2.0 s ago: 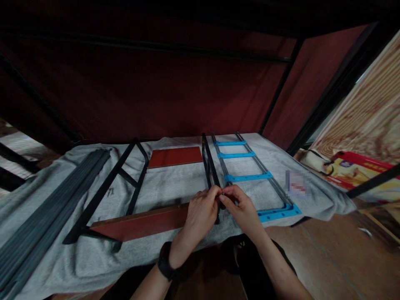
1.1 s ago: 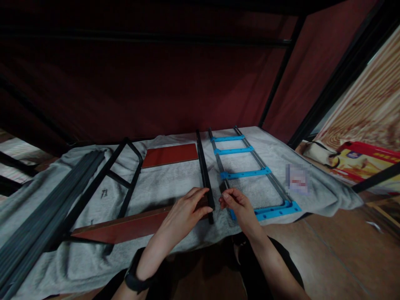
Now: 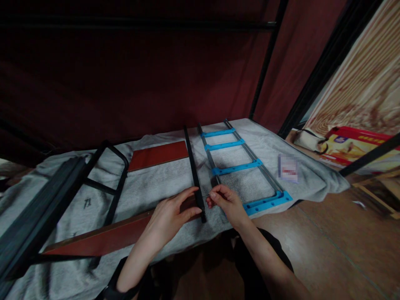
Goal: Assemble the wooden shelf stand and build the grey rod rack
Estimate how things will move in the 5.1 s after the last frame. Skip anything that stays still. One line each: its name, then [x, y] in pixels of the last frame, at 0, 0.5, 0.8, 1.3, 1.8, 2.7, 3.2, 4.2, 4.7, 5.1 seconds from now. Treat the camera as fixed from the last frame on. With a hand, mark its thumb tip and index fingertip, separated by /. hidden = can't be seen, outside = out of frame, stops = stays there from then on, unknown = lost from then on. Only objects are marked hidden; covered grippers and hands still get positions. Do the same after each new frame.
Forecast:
left hand: [198, 208]/[199, 188] [190, 205]/[197, 198] [191, 204]/[198, 199] stops
right hand: [211, 193]/[212, 197] [207, 194]/[208, 198] [205, 194]/[206, 198] [205, 193]/[207, 203] [208, 192]/[205, 199] [207, 195]/[207, 199] [206, 196]/[208, 202] [204, 195]/[208, 206] stops

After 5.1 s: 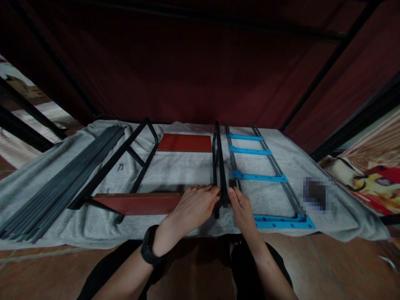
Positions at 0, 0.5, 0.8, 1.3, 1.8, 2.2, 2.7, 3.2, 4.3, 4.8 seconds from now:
left hand: [217, 198]/[220, 196] [217, 198]/[221, 195] [216, 197]/[221, 194] [217, 197]/[220, 194] [216, 197]/[220, 194] [216, 198]/[220, 195] [217, 197]/[219, 195] [216, 198]/[219, 196] [216, 198]/[219, 196] [210, 197]/[214, 186]
right hand: [230, 191]/[228, 202] [229, 191]/[228, 200] [230, 193]/[226, 197] [230, 193]/[226, 197] [230, 193]/[227, 197] [230, 191]/[228, 199] [229, 191]/[227, 198] [229, 190]/[228, 200] [228, 191]/[227, 201] [237, 187]/[228, 197]

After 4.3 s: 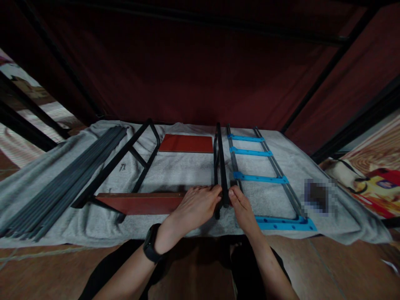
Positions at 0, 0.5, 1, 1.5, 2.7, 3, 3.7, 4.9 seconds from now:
long red-brown wooden board: [153, 203] [154, 205] [155, 213] [144, 217] [124, 236] stops
black metal side frame: [221, 165] [221, 164] [215, 162] [210, 163] stops
black metal side frame: [135, 153] [135, 153] [129, 159] [129, 170] [126, 173] stops
left hand: [217, 199]/[220, 197] [211, 197]/[215, 187] [68, 182]/[89, 181] [84, 188]/[117, 187] [116, 225]/[121, 219] [123, 218]/[125, 216] [129, 218]/[129, 213] unknown
right hand: [229, 192]/[228, 202] [238, 188]/[229, 198] [216, 213]/[213, 206] [161, 212]/[159, 197] [102, 204]/[91, 211] [110, 202]/[93, 209] [109, 206]/[89, 212] [108, 208]/[99, 208]

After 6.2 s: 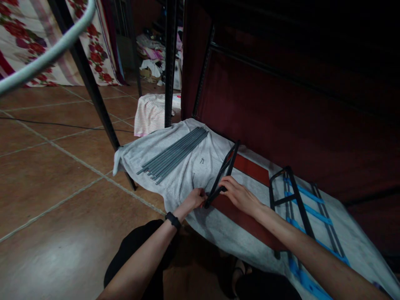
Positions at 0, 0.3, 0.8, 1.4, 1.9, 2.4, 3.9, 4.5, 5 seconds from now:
long red-brown wooden board: [244, 221] [244, 221] [244, 221] [244, 221] [244, 221] [244, 221] [244, 221] [257, 222] [259, 222]
left hand: [207, 199]/[206, 200] [208, 196]/[205, 201] [208, 199]/[206, 200] [208, 199]/[206, 200] [206, 200]/[206, 200] [205, 202]/[206, 200] [211, 196]/[216, 193] [220, 197]/[222, 190] [220, 197]/[222, 193]
right hand: [223, 192]/[217, 188] [223, 192]/[217, 188] [223, 192]/[217, 188] [222, 193]/[216, 188] [222, 192]/[216, 189] [221, 194]/[215, 189] [219, 195]/[211, 191] [230, 199]/[225, 193] [224, 199]/[221, 182]

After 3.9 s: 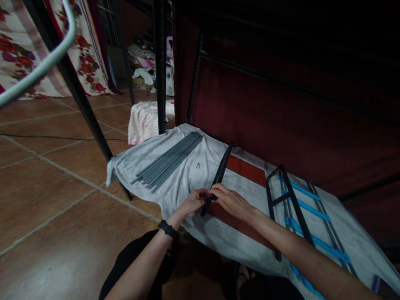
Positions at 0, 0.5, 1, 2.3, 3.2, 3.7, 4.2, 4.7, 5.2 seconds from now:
long red-brown wooden board: [242, 225] [254, 225] [255, 225] [253, 224] [250, 224] [250, 223] [251, 225] stops
small metal screw: hidden hidden hidden [196, 179] [209, 193] [211, 192] stops
left hand: [207, 202]/[212, 198] [216, 202]/[218, 194] [217, 202]/[219, 198] [196, 180]/[198, 178] [210, 190]/[207, 191] [213, 192]/[211, 189] stops
right hand: [215, 200]/[207, 196] [226, 203]/[221, 197] [220, 204]/[217, 187] [219, 203]/[213, 186] [218, 202]/[214, 186] [218, 202]/[214, 185] [219, 201]/[215, 185] [219, 200]/[219, 187] [220, 200]/[215, 197]

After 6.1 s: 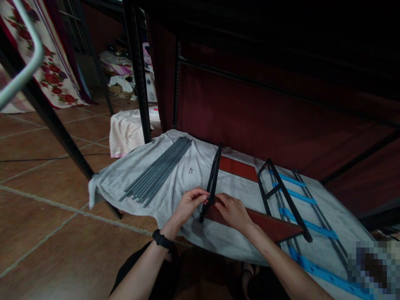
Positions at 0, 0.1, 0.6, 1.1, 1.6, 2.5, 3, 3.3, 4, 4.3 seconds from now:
right hand: [217, 203]/[212, 201] [217, 202]/[211, 200] [217, 203]/[212, 201] [208, 204]/[214, 202] [208, 202]/[213, 202] [209, 202]/[214, 201] [209, 203]/[208, 192] stops

